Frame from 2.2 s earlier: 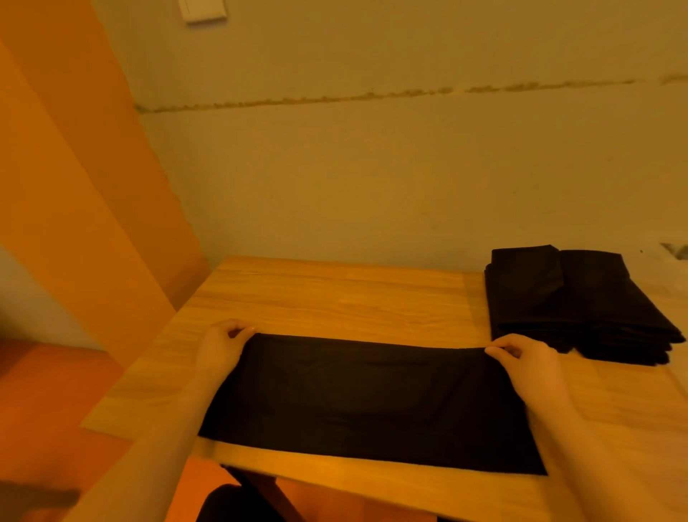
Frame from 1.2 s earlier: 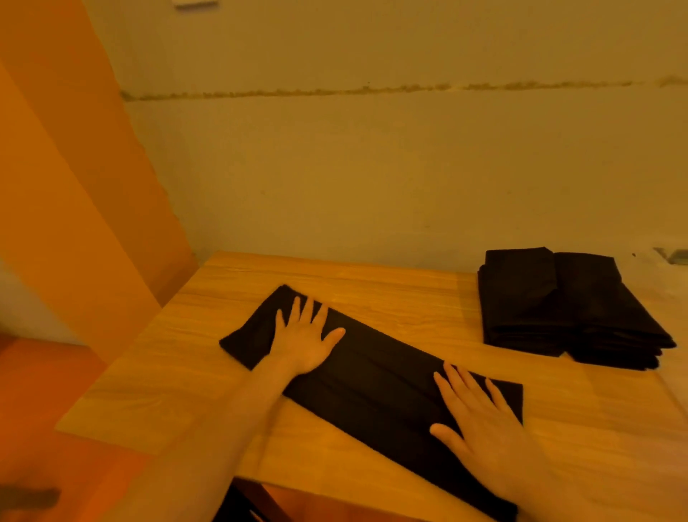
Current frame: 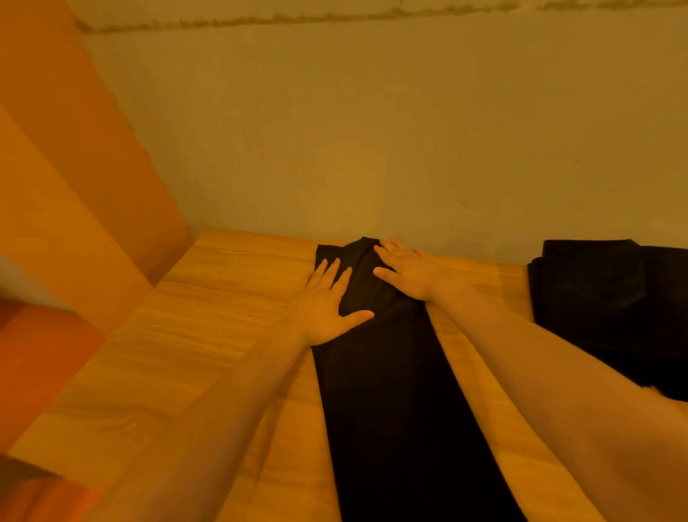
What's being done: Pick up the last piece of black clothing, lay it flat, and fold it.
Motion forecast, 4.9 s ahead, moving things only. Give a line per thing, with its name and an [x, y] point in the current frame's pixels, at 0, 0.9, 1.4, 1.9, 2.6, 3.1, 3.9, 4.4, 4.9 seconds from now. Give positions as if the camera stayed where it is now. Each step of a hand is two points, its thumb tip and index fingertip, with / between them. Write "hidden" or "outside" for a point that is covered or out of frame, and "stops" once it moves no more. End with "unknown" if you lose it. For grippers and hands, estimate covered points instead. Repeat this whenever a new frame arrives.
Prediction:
single black garment: [392, 382] [385, 415] [395, 443] [401, 454] [406, 417] [387, 368] [385, 367] [390, 377] [387, 398]
left hand: [370, 307]/[348, 263] outside/[381, 469] outside outside [349, 331]/[358, 348] [327, 297]/[300, 284] [355, 319]/[334, 289] [363, 450]/[375, 393] [355, 438]/[358, 420]
right hand: [374, 269]/[376, 244] outside/[428, 435] outside outside [452, 324]/[437, 325] [414, 283]/[417, 262] [392, 325]/[394, 287] [447, 472]/[408, 382] [448, 451]/[431, 408]

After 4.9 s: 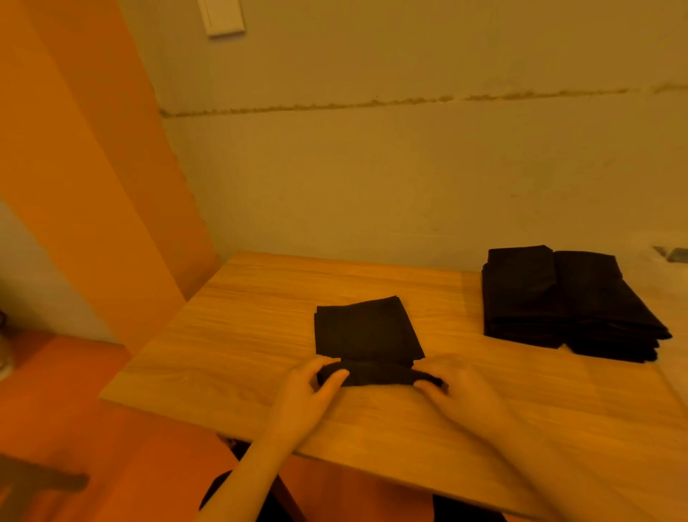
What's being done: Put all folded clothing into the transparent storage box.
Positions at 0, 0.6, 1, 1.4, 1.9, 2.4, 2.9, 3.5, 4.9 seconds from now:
single black garment: [368, 344] [369, 354] [375, 346] [372, 349] [391, 363] [420, 377] [465, 307] [464, 281] outside
left hand: [345, 368]/[348, 357] [325, 317]/[317, 321] [375, 335]/[368, 321] [350, 332]/[330, 308] [365, 337]/[341, 336] [401, 329]/[397, 296] [433, 259]/[449, 267] [471, 249]/[458, 234] outside
right hand: [410, 378]/[400, 356] [393, 311]/[396, 309] [367, 337]/[360, 316] [388, 350]/[401, 319] [410, 360]/[419, 330] [411, 347]/[425, 313] [467, 277]/[463, 264] [477, 247]/[473, 243] outside

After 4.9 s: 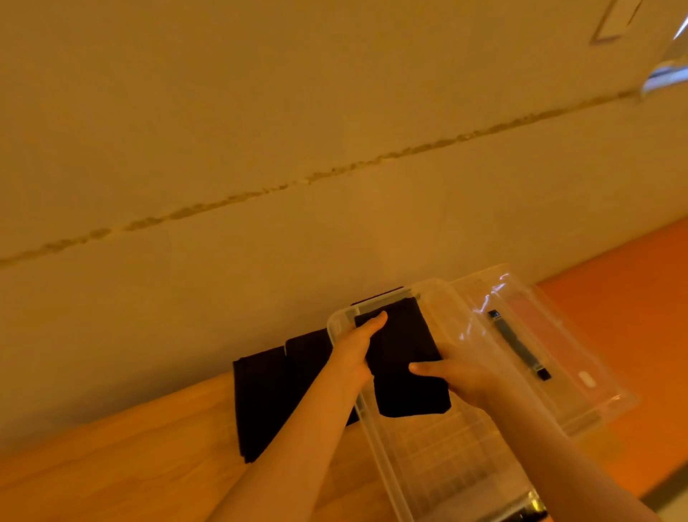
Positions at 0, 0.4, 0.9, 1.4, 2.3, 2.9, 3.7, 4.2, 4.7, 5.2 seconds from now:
single black garment: [402, 358] [399, 375] [386, 357] [383, 363] [380, 371] [380, 371] [380, 371] hidden hidden hidden
stack of folded black clothes: [263, 398] [263, 398] [263, 398] [263, 398] [265, 396] [252, 408] [254, 370] [394, 365] [387, 368] [370, 369]
left hand: [392, 316]/[395, 317] [385, 332]/[375, 332] [394, 360]/[372, 333] [391, 380]/[369, 346] [249, 396]/[243, 401] [247, 400]/[242, 402] [237, 352]/[248, 356] [381, 315]/[379, 311] [369, 323]/[345, 328] [392, 353]/[371, 326]
right hand: [403, 370]/[399, 340] [402, 377]/[399, 372] [398, 364]/[404, 338] [399, 368]/[392, 347] [271, 415]/[268, 384] [250, 412]/[263, 370] [242, 396]/[268, 361] [406, 384]/[402, 340] [406, 361]/[401, 343] [393, 358]/[389, 341]

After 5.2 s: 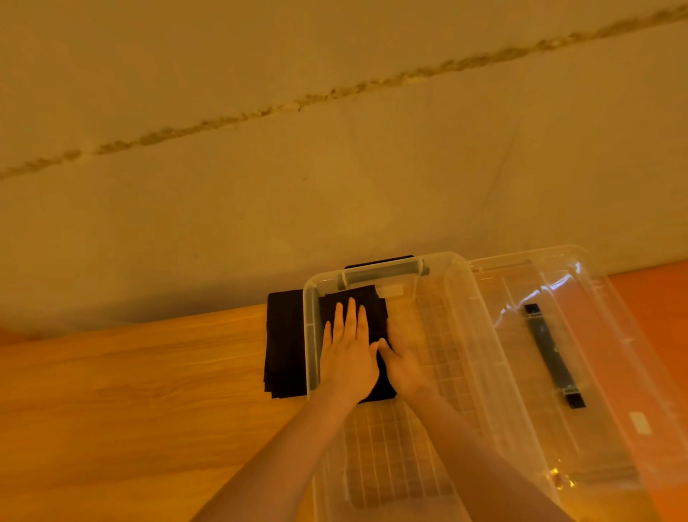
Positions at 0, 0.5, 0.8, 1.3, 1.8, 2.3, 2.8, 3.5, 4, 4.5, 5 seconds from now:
stack of folded black clothes: [287, 343] [287, 343] [287, 343] [286, 338] [282, 338] [181, 341] [300, 316] [427, 337] stops
left hand: [375, 334]/[359, 298] [375, 342]/[359, 302] [298, 322]/[284, 281] [256, 336]/[270, 342] [282, 329]/[284, 336] [171, 320]/[190, 321] [286, 269]/[309, 283] [414, 320]/[383, 301] [422, 343]/[417, 300] [386, 329]/[363, 293] [386, 333]/[364, 299]
right hand: [379, 338]/[383, 316] [377, 356]/[386, 324] [358, 334]/[369, 298] [286, 353]/[304, 325] [281, 356]/[293, 329] [198, 352]/[226, 323] [302, 348]/[333, 304] [446, 338]/[463, 346] [431, 393]/[434, 348] [399, 363]/[407, 357] [400, 328]/[409, 291]

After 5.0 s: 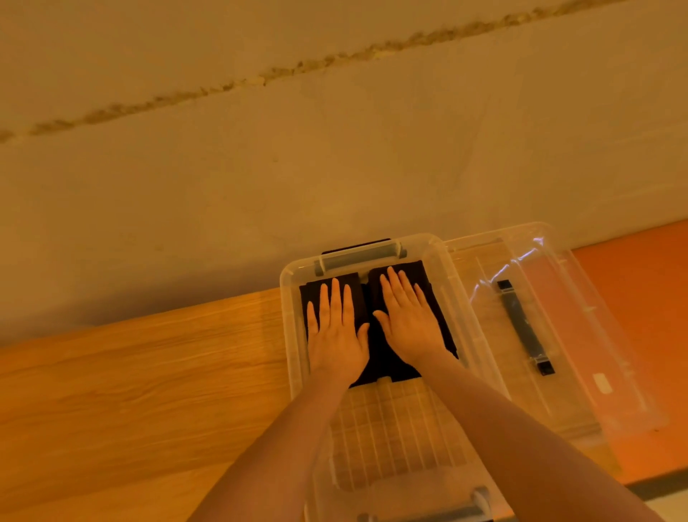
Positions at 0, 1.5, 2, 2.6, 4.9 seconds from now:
stack of folded black clothes: [334, 328] [347, 343] stops
transparent storage box: [392, 377] [392, 377] [392, 377] [392, 377] [319, 378]
transparent lid with black handle: [530, 329] [527, 313] [587, 223] [407, 259] [326, 343]
left hand: [365, 315]/[342, 282] [564, 340]/[547, 299] [458, 29]/[430, 139] [286, 232]/[294, 211] [196, 404]/[162, 386]
right hand: [380, 309]/[387, 272] outside outside [603, 309]/[576, 264] [394, 271]/[415, 250]

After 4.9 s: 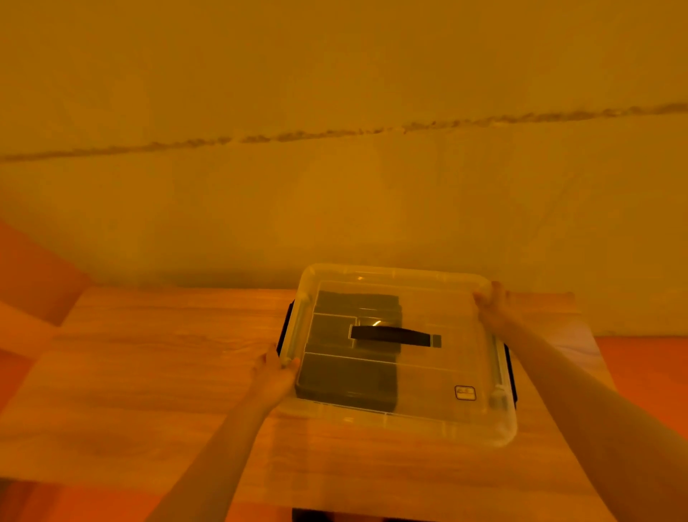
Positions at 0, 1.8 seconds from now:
left hand: [295, 358]/[269, 339] [300, 326]/[292, 314]
right hand: [475, 291]/[494, 280] [485, 326]/[498, 328]

